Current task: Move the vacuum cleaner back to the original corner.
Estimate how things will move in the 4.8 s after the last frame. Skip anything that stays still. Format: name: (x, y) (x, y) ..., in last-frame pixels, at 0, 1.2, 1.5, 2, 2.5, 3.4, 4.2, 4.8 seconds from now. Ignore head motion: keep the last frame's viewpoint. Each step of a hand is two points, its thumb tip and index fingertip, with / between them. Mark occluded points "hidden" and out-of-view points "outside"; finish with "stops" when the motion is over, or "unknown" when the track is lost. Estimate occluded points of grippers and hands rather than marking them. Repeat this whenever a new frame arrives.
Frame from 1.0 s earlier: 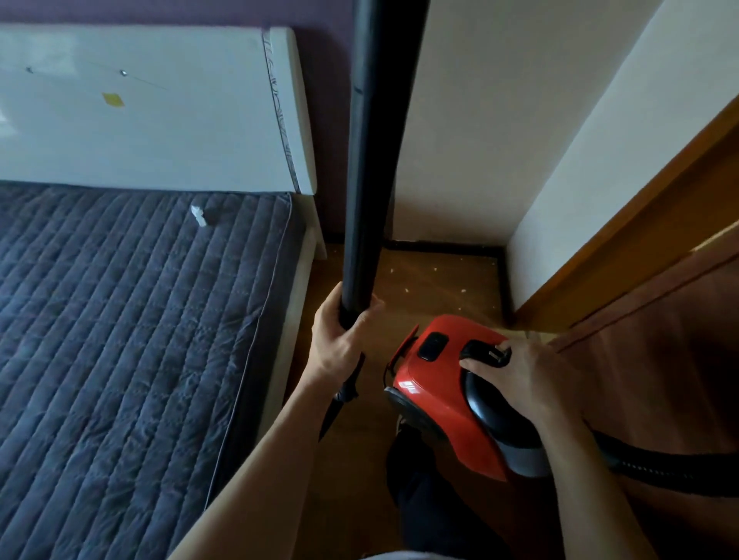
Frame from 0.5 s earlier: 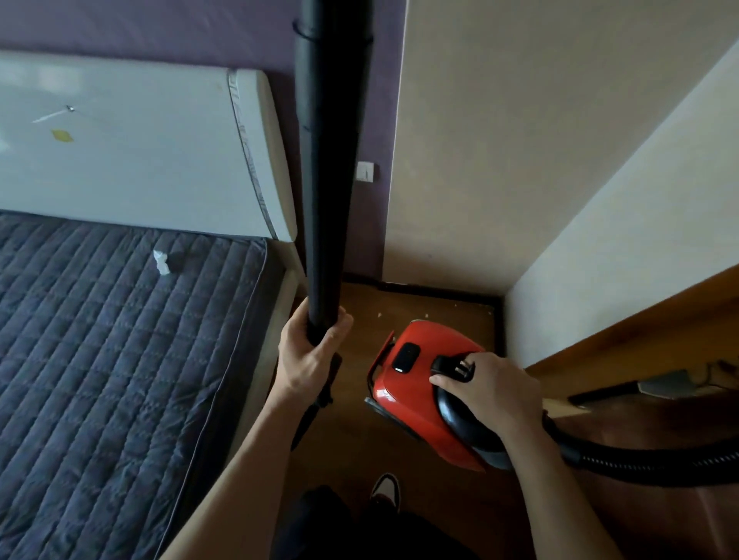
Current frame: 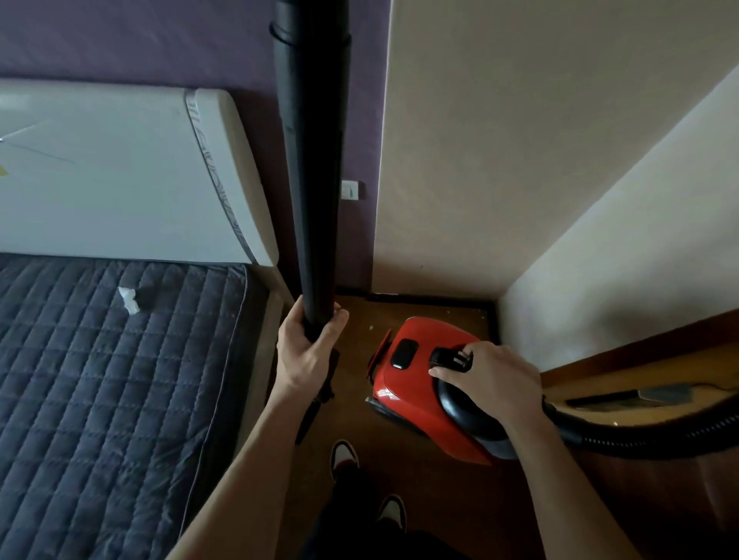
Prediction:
red and black canister vacuum cleaner: (436, 387) (397, 341) (392, 347) (386, 354) (384, 353) (384, 359) (395, 363) (403, 367)
black vacuum wand with floor nozzle: (316, 237) (333, 283) (347, 292) (353, 306) (356, 302) (353, 297) (369, 280) (376, 262)
left hand: (342, 313)/(338, 315) (352, 305)/(348, 305) (356, 308)/(352, 307) (363, 318)/(360, 315) (365, 313)/(360, 309) (361, 309)/(354, 306) (374, 298)/(368, 288) (385, 278)/(375, 273)
right hand: (425, 367)/(462, 371) (391, 342)/(413, 341) (391, 351)/(408, 342) (388, 357)/(399, 347) (386, 354)/(390, 337) (397, 335)/(397, 336) (396, 337)/(398, 336) (402, 340)/(402, 341)

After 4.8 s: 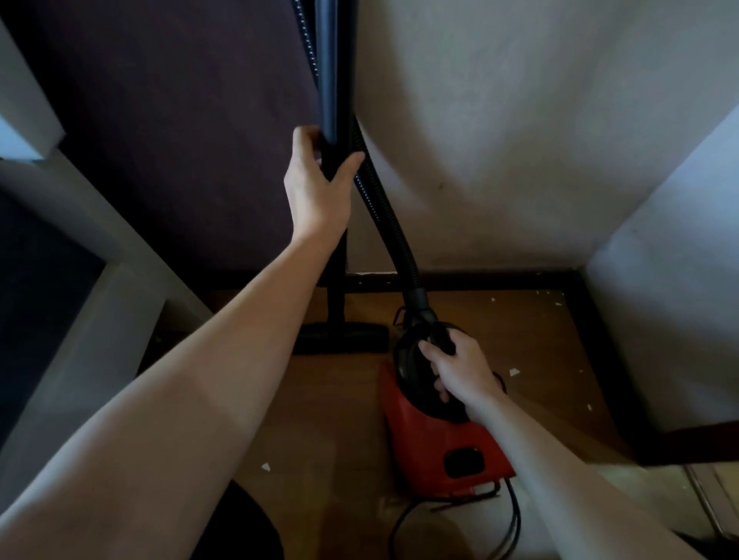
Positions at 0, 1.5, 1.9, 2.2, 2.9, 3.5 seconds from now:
red and black canister vacuum cleaner: (442, 416) (369, 407) (348, 407) (351, 403) (354, 409) (366, 393)
black vacuum wand with floor nozzle: (336, 133) (356, 174) (349, 172) (344, 172) (342, 168) (320, 66)
left hand: (361, 154)/(332, 146) (371, 200)/(361, 183) (364, 197)/(355, 183) (357, 194)/(345, 172) (346, 219)/(331, 191) (328, 218)/(308, 181)
right hand: (421, 342)/(421, 347) (368, 339)/(371, 340) (348, 342)/(362, 327) (351, 339)/(356, 340) (352, 338)/(356, 340) (371, 225)/(393, 208)

